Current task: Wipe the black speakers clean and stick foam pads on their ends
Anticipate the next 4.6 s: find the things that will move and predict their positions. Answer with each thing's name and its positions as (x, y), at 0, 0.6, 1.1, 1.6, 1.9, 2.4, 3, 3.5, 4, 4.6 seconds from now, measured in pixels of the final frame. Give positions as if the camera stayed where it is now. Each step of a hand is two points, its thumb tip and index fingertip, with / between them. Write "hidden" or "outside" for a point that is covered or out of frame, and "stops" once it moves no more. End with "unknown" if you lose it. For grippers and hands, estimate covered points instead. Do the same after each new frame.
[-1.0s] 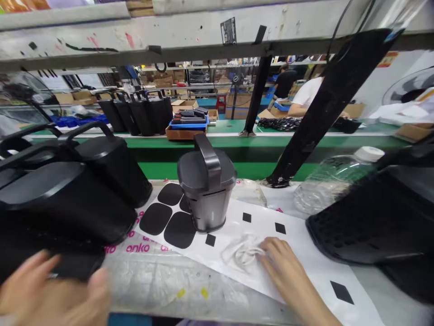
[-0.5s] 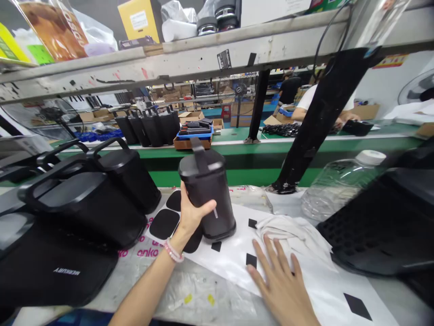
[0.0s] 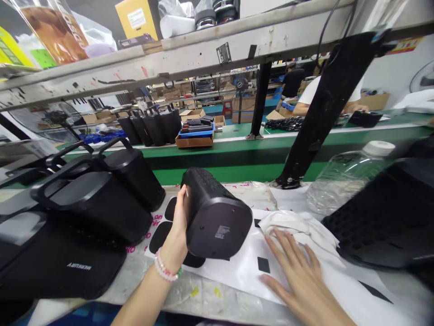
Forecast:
black speaker with handle: (225, 198) (243, 205) (244, 203) (244, 203) (244, 203) (244, 203) (244, 203) (244, 203) (245, 206) (227, 194)
black foam pad with square cutout: (194, 260) (194, 260) (194, 260) (194, 260) (189, 234) (184, 236) (199, 222) (311, 215) (346, 233) (270, 205)
right hand: (263, 271)/(264, 237) (253, 237)/(250, 221) (199, 235)/(201, 232) (205, 222)/(207, 228) (203, 220)/(204, 229) (196, 228)/(191, 228) (217, 230)/(225, 228) (314, 218)/(324, 212) (347, 232)/(351, 226) (286, 206)/(294, 198)

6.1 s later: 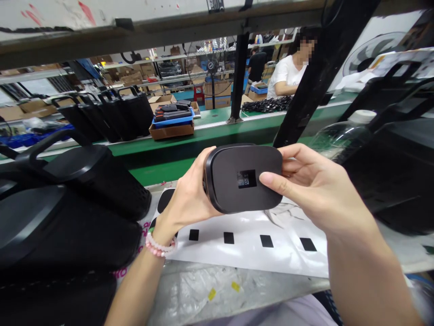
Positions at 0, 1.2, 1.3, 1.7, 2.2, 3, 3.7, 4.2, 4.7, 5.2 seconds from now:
black speaker with handle: (234, 177) (235, 180) (235, 180) (235, 182) (228, 177) (262, 217) (229, 197) (221, 202) (223, 197) (208, 204)
black foam pad with square cutout: (247, 178) (248, 181) (248, 181) (248, 182) (233, 175) (259, 275) hidden hidden hidden hidden
white cloth: (290, 216) (290, 216) (290, 216) (290, 216) (290, 216) (290, 216) (291, 207) (272, 188) (271, 179) (256, 186)
left hand: (235, 202)/(221, 147) (236, 206)/(219, 149) (236, 206)/(220, 149) (236, 206)/(221, 150) (226, 199)/(212, 146) (233, 241)/(216, 184) (195, 201)/(192, 189) (185, 193)/(191, 188) (182, 195)/(181, 185) (172, 195)/(174, 187)
right hand: (261, 176)/(268, 163) (258, 176)/(265, 165) (258, 177)/(265, 165) (259, 177)/(265, 168) (286, 161)/(302, 143) (315, 160)/(263, 171) (290, 204)/(286, 200) (251, 203)/(250, 184) (272, 192)/(265, 188) (257, 204)/(245, 192)

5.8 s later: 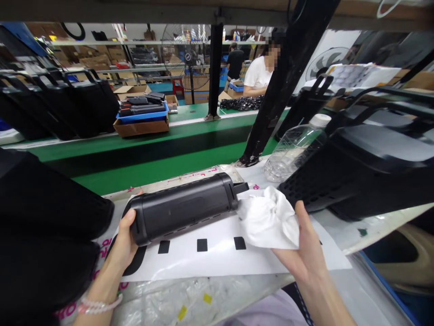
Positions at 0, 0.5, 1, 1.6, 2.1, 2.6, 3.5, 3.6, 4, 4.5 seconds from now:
black speaker with handle: (184, 208) (182, 208) (184, 208) (187, 210) (178, 218) (176, 217) (181, 223) (180, 223) (178, 221) (181, 223)
white cloth: (270, 219) (313, 182) (315, 119) (383, 62) (261, 169) (313, 86) (263, 229) (262, 221) (226, 209) (272, 238)
clear plastic bottle with white cap: (294, 151) (294, 151) (283, 159) (261, 108) (245, 116) (255, 140) (264, 153) stops
left hand: (134, 205)/(142, 196) (135, 205)/(143, 200) (135, 205)/(147, 201) (135, 208)/(141, 195) (130, 208)/(141, 203) (131, 215)/(130, 205) (194, 232)/(196, 192) (193, 233)/(197, 193) (192, 227)/(198, 191) (195, 231)/(199, 194)
right hand: (289, 200)/(269, 195) (337, 177)/(326, 166) (268, 116)/(271, 117) (364, 68)/(355, 70) (269, 134)/(257, 138) (299, 97)/(299, 98) (270, 210)/(261, 207) (260, 213)/(261, 199) (233, 226)/(211, 200) (283, 223)/(277, 215)

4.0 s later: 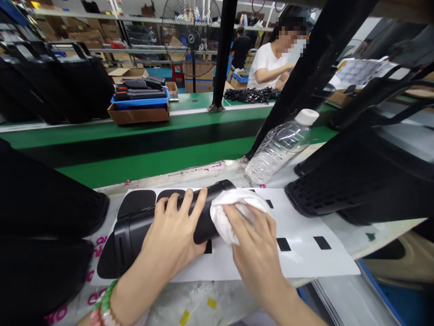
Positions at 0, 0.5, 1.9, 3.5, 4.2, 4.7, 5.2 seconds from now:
black speaker with handle: (182, 221) (185, 224) (206, 214) (199, 229) (202, 228) (199, 224) (198, 220)
white cloth: (236, 210) (283, 242) (270, 219) (230, 208) (238, 202) (235, 206) (230, 198)
left hand: (197, 228)/(204, 189) (199, 231)/(206, 192) (171, 149)/(168, 141) (191, 160)/(185, 146) (190, 158)/(184, 146) (192, 158)/(184, 146) (185, 152)/(181, 145)
right hand: (243, 229)/(221, 200) (296, 226)/(289, 218) (247, 222)/(277, 215) (218, 215)/(213, 213) (218, 212)/(212, 210) (219, 210)/(212, 213) (213, 208)/(201, 209)

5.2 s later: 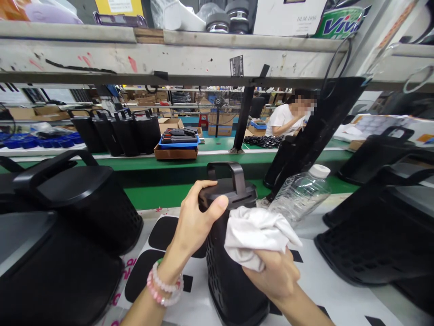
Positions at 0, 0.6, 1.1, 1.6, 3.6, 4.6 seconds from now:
black speaker with handle: (231, 249) (231, 245) (231, 244) (231, 244) (226, 274) (262, 290)
white cloth: (258, 234) (253, 231) (253, 230) (255, 229) (302, 268) (359, 290)
left hand: (226, 193)/(218, 185) (222, 193)/(215, 185) (221, 191)/(214, 185) (220, 190)/(215, 184) (191, 300)/(183, 323) (330, 211)/(296, 191)
right hand: (242, 241)/(235, 239) (244, 238)/(232, 234) (239, 238)/(229, 231) (242, 234)/(230, 231) (320, 244)/(297, 219) (413, 259)/(366, 243)

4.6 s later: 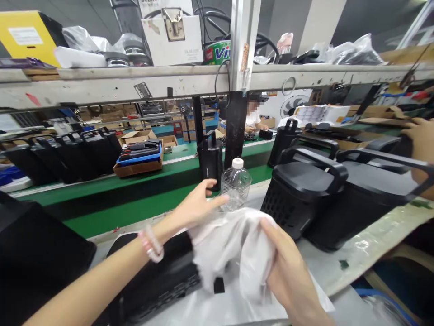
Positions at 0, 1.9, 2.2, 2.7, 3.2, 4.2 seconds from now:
black speaker with handle: (163, 276) (163, 276) (166, 266) (158, 271) stops
white cloth: (234, 249) (235, 238) (162, 271) (148, 284) (148, 293) hidden
left hand: (231, 195)/(220, 184) (209, 200)/(199, 181) (102, 270)/(111, 268) (108, 276)/(97, 310) (107, 278)/(95, 314) (108, 274)/(93, 310)
right hand: (259, 217)/(246, 213) (241, 236)/(236, 225) (139, 309)/(133, 306) outside (115, 323)/(126, 322) unknown

